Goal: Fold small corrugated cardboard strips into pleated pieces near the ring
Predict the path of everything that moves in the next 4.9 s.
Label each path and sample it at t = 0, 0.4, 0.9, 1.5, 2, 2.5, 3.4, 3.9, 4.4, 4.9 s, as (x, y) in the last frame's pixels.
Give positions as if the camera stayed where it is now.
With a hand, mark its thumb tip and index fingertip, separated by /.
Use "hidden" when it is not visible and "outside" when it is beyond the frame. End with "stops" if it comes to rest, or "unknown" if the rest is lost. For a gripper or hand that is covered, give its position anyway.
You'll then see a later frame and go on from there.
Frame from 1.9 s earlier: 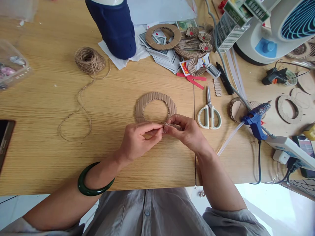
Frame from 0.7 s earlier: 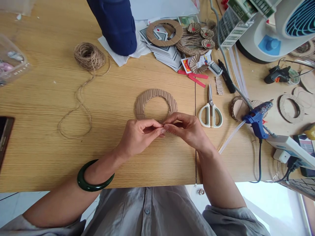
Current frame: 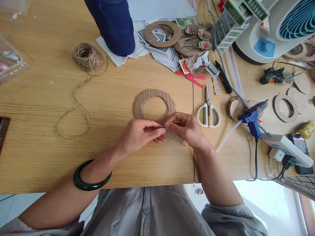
small corrugated cardboard strip: (173, 135) (174, 135) (173, 135) (166, 130) (164, 125) (165, 123) (163, 127) (170, 131) (164, 126) (166, 122)
left hand: (167, 130)/(167, 131) (167, 130)/(166, 134) (166, 128)/(165, 135) (163, 126)/(160, 129) (162, 123)/(161, 126) (161, 126)/(162, 127) (163, 128)/(163, 131) (165, 126)/(166, 127) (163, 125)/(159, 127) (162, 124)/(161, 126)
right hand: (162, 125)/(167, 128) (162, 125)/(168, 127) (163, 125)/(168, 128) (160, 126)/(162, 125) (161, 124)/(163, 125) (158, 124)/(164, 125) (160, 124)/(164, 125) (164, 123)/(168, 126) (159, 122)/(162, 123) (160, 123)/(163, 125)

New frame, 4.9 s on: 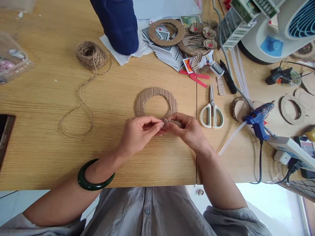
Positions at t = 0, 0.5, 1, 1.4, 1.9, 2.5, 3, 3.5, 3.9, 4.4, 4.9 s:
small corrugated cardboard strip: (169, 123) (169, 123) (169, 123) (165, 127) (175, 134) (168, 126) (167, 126) (166, 124) (171, 123) (170, 131) (173, 132)
left hand: (165, 124)/(164, 126) (163, 126)/(165, 126) (165, 128)/(166, 125) (165, 129)/(166, 131) (166, 124)/(168, 126) (166, 125)/(165, 129) (165, 126)/(164, 129) (163, 126)/(164, 130) (167, 129)/(167, 127) (167, 131)/(165, 134) (170, 131)/(170, 131)
right hand: (163, 123)/(166, 125) (162, 125)/(167, 125) (161, 123)/(168, 126) (162, 125)/(167, 126) (167, 125)/(172, 127) (166, 124)/(167, 124) (165, 126)/(166, 126) (162, 124)/(166, 122) (163, 123)/(165, 122) (163, 126)/(168, 128) (167, 124)/(171, 127)

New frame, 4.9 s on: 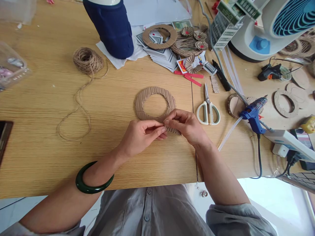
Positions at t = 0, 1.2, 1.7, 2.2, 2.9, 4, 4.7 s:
small corrugated cardboard strip: (170, 129) (172, 128) (163, 125) (164, 124) (165, 124) (164, 127) (169, 129)
left hand: (168, 129)/(168, 129) (163, 127)/(160, 128) (162, 124)/(159, 126) (164, 125)/(162, 127) (164, 126)/(163, 128) (168, 128)/(164, 129) (169, 131)/(166, 133)
right hand: (164, 122)/(169, 124) (173, 105)/(166, 114) (162, 124)/(165, 123) (161, 125)/(165, 124) (159, 126)/(164, 124) (160, 123)/(163, 126) (162, 121)/(165, 125)

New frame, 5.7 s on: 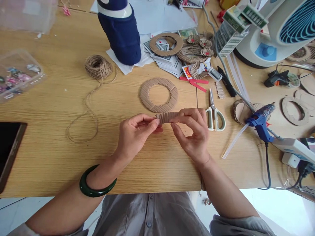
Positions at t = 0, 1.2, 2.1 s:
left hand: (160, 120)/(158, 122) (163, 122)/(162, 124) (164, 124)/(164, 127)

